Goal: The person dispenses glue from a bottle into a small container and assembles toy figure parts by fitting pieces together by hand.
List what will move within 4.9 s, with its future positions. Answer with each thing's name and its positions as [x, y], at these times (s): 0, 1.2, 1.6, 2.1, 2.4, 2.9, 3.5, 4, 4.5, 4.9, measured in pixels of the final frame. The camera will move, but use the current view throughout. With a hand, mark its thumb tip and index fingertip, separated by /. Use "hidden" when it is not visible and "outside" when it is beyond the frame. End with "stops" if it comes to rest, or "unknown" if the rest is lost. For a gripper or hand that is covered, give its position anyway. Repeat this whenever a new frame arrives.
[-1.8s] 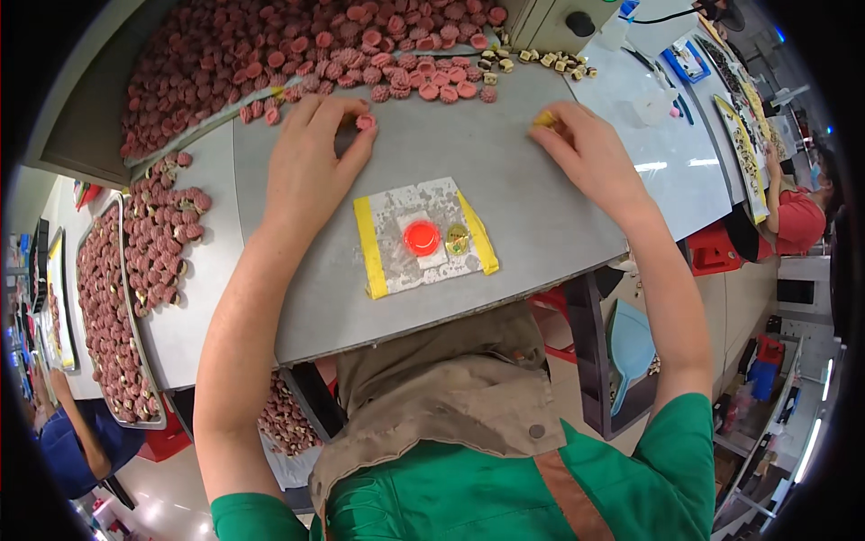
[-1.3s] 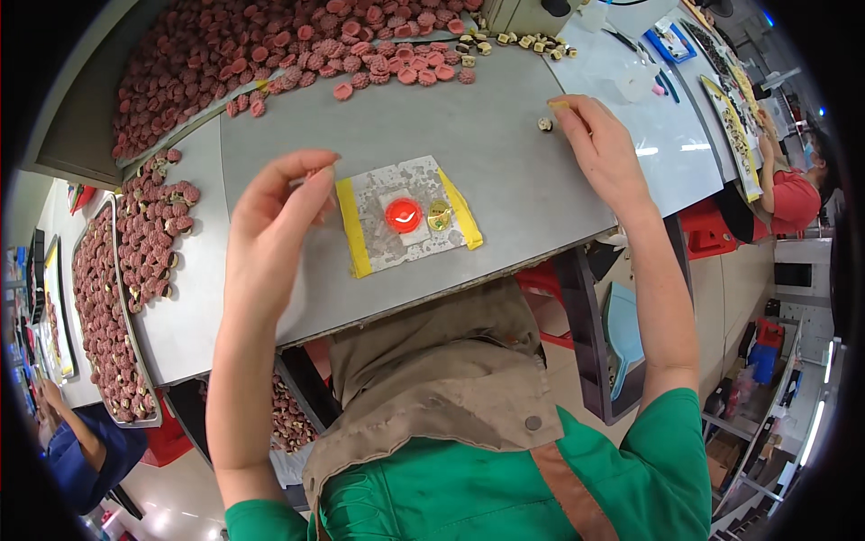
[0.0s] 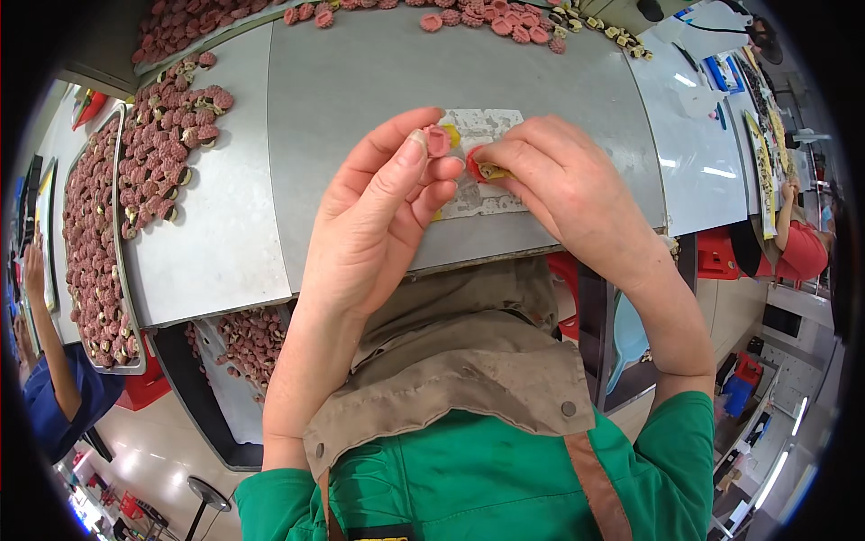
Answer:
pink textured toy cap: [435, 141] [505, 177] [495, 196] hidden hidden hidden hidden hidden hidden hidden
cream and brown toy head: [487, 169] [515, 184] [500, 201] hidden hidden hidden hidden hidden hidden hidden
pink textured toy cap: [431, 22] [431, 22] [431, 22] [431, 22] [432, 29] [411, 111] [442, 150] [441, 153] [451, 148] [460, 147]
cream and brown toy head: hidden hidden hidden hidden [603, 68] [617, 121] [489, 162] [489, 163] [472, 150] [479, 146]
left hand: [407, 144]/[432, 108] [511, 187]/[464, 116] [508, 203]/[486, 141] [369, 40]/[369, 7] [448, 32]/[443, 17] [440, 104]/[444, 88] [427, 153]/[443, 119] [417, 157]/[435, 120] [436, 148]/[458, 129] [453, 156]/[458, 131]
right hand: [508, 179]/[495, 155] [500, 202]/[506, 161] [499, 206]/[502, 170] [592, 47]/[590, 27] [604, 72]/[609, 59] [627, 134]/[628, 115] [510, 173]/[500, 150] [511, 172]/[497, 154] [492, 162]/[488, 132] [483, 169]/[491, 131]

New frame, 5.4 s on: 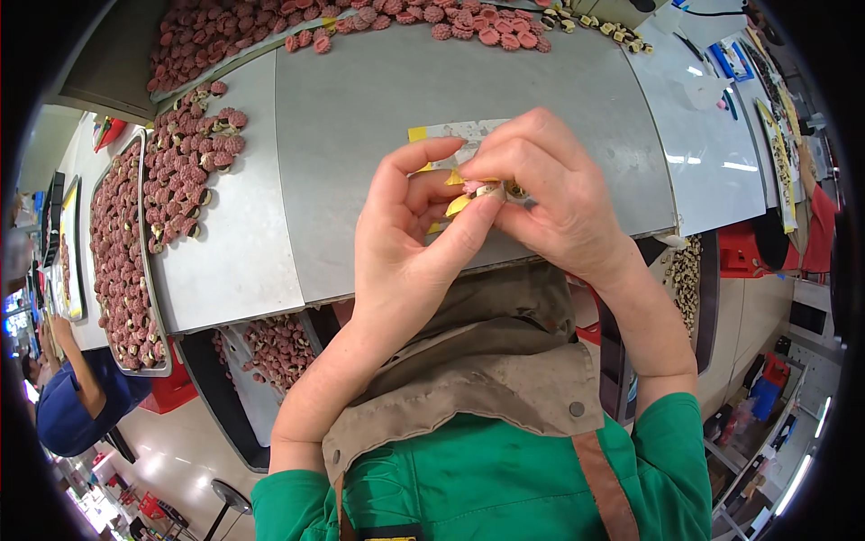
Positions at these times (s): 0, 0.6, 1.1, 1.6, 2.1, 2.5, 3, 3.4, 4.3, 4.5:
pink textured toy cap: hidden hidden hidden [393, 164] [409, 173] [408, 170] [439, 174] [438, 161] [474, 192] hidden
cream and brown toy head: hidden hidden [609, 108] [586, 130] [493, 170] [474, 182] [462, 168] [452, 161] [483, 196] hidden
left hand: [487, 204]/[450, 140] [328, 50]/[323, 27] [426, 88]/[417, 67] [397, 163]/[399, 138] [376, 168]/[413, 142] [378, 177]/[404, 139] [410, 170]/[437, 150] [427, 170]/[436, 147] [488, 204]/[465, 156] [384, 169]/[380, 143]
right hand: [476, 199]/[472, 173] [573, 35]/[581, 14] [609, 113]/[612, 95] [593, 142]/[587, 115] [520, 173]/[508, 149] [499, 190]/[478, 170] [487, 175]/[471, 145] [464, 180]/[457, 158] [488, 206]/[484, 176] [536, 165]/[540, 121]

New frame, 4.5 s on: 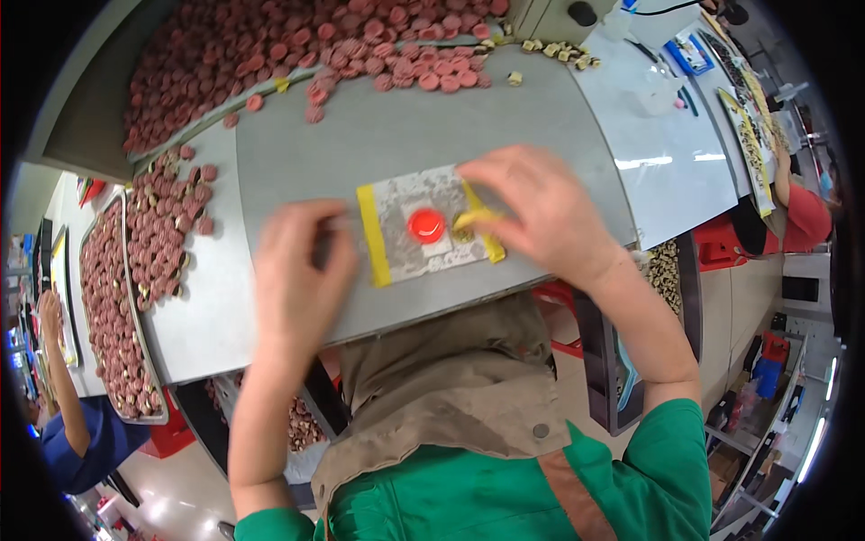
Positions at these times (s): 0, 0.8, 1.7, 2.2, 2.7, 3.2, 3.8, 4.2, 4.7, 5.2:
pink textured toy cap: hidden [318, 150] [365, 239] [353, 244] [355, 241] [349, 243] [371, 248] [380, 243] [399, 257] [414, 262]
cream and brown toy head: [515, 77] [532, 164] [442, 218] [422, 229] [424, 231] [423, 228] [435, 223] [408, 231] [425, 248] [436, 258]
left hand: [335, 232]/[329, 208] [348, 147]/[344, 127] [332, 246]/[366, 205] [331, 256]/[355, 213] [331, 253]/[354, 206] [331, 254]/[352, 211] [345, 253]/[369, 223] [360, 249]/[380, 224] [381, 258]/[384, 216] [441, 284]/[395, 215]
right hand: [480, 212]/[477, 170] [547, 173]/[540, 155] [454, 227]/[445, 208] [434, 241]/[415, 224] [431, 243]/[412, 227] [433, 242]/[415, 227] [434, 246]/[421, 224] [406, 260]/[395, 230] [410, 274]/[401, 232] [423, 276]/[416, 252]

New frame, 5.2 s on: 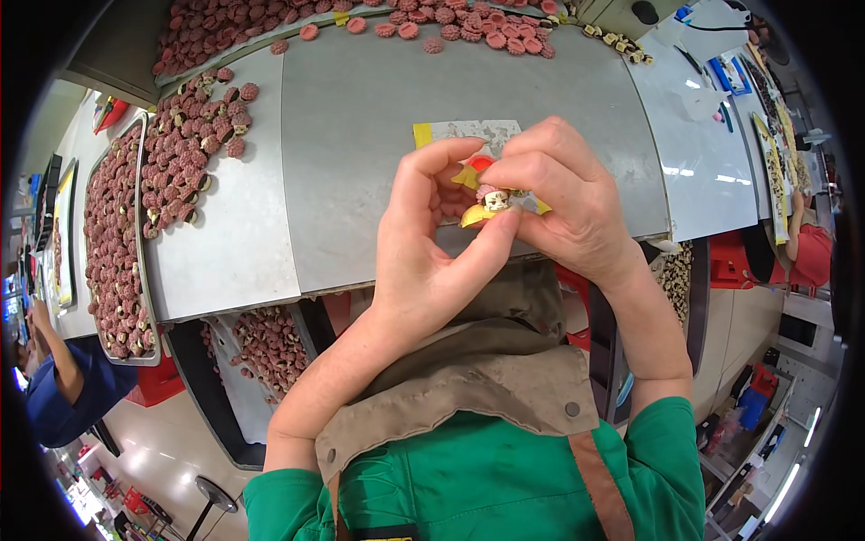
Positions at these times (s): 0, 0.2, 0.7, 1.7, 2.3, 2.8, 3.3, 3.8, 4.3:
pink textured toy cap: [485, 195] [480, 193] [484, 196] hidden [508, 219] [444, 177] hidden hidden hidden
cream and brown toy head: [497, 200] [494, 201] [489, 208] hidden [514, 225] [454, 182] [260, 90] hidden hidden
small pink wiping cloth: [718, 116] [718, 116] [718, 116] [484, 224] [495, 196] [725, 200] [710, 145] stops
left hand: [510, 221]/[473, 144] [492, 213]/[456, 140] [493, 222]/[482, 181] [497, 242]/[480, 150] [508, 240]/[488, 141] [440, 192]/[441, 158] [256, 104]/[248, 79] [405, 60]/[398, 34] [402, 62]/[411, 53]
right hand: [488, 213]/[494, 181] [477, 211]/[481, 185] [739, 132]/[736, 127] [503, 226]/[496, 215] [521, 194]/[519, 187] [733, 188]/[726, 183] [766, 149]/[763, 139] [588, 35]/[589, 22] [569, 105]/[571, 90]

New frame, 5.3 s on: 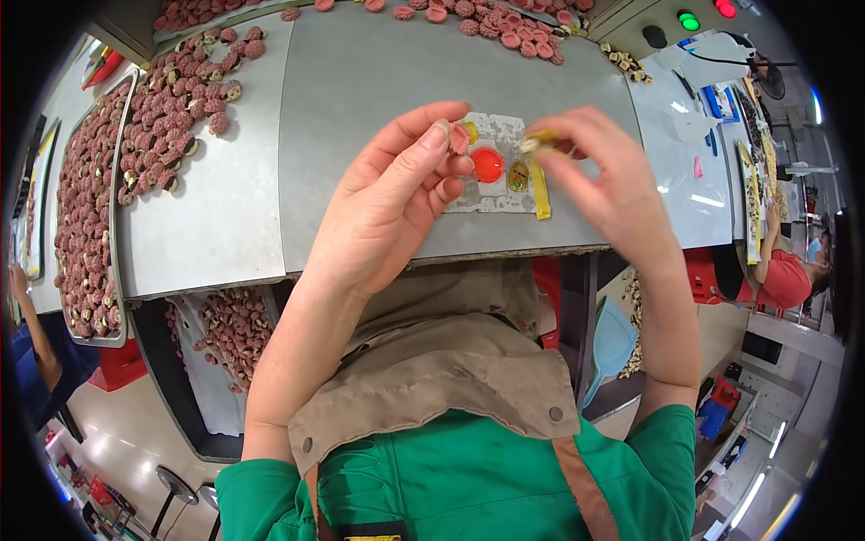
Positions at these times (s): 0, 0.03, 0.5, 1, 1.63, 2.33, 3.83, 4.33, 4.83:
pink textured toy cap: [456, 138] [456, 138] [459, 137] [458, 136] [487, 135] [505, 184] hidden hidden hidden
cream and brown toy head: [528, 146] [515, 155] [490, 162] [491, 162] [499, 138] [515, 189] hidden hidden hidden
cream and brown toy head: hidden hidden hidden hidden hidden hidden hidden [583, 149] [562, 148]
left hand: [426, 134]/[458, 107] [426, 133]/[458, 106] [434, 134]/[459, 103] [435, 134]/[455, 105] [475, 139]/[486, 122] [514, 195]/[484, 121] [429, 93]/[429, 77] [457, 145]/[444, 114] [429, 129]/[447, 99]
right hand: [551, 155]/[543, 132] [539, 161]/[531, 137] [508, 175]/[497, 153] [516, 174]/[502, 150] [507, 162]/[505, 128] [506, 198]/[515, 168] [610, 71]/[615, 64] [589, 161]/[588, 143] [555, 166]/[554, 134]

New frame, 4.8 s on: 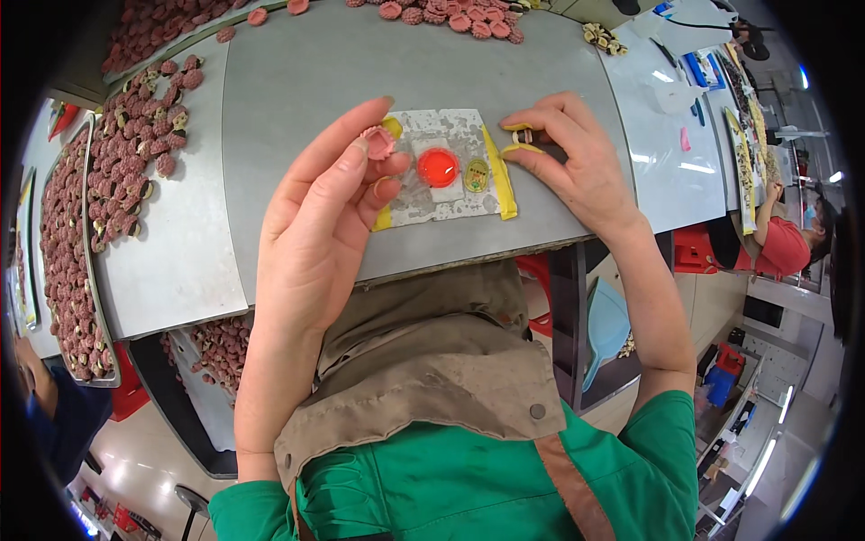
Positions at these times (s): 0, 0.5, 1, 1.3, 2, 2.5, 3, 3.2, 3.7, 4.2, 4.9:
pink textured toy cap: [377, 142] [365, 150] [362, 153] [366, 156] [360, 156] [375, 157] [383, 150] [388, 163] [437, 186] [419, 195] hidden
cream and brown toy head: [522, 137] [520, 134] [536, 135] [477, 166] [429, 180] [434, 172] [399, 151] [401, 165] [452, 193] [433, 198] [166, 94]
left hand: [346, 149]/[373, 107] [334, 157]/[365, 112] [323, 157]/[365, 115] [324, 159]/[363, 120] [318, 160]/[360, 119] [333, 160]/[368, 126] [367, 161]/[385, 138] [362, 165]/[375, 143] [429, 198]/[381, 112] [448, 211]/[403, 123] [179, 93]/[164, 83]
right hand: [516, 157]/[511, 122] [531, 150]/[525, 125] [548, 144]/[546, 121] [498, 172]/[487, 144] [452, 184]/[428, 167] [458, 181]/[436, 161] [414, 173]/[396, 135] [419, 176]/[406, 140] [416, 215]/[408, 168] [419, 207]/[417, 177] [532, 178]/[542, 118]

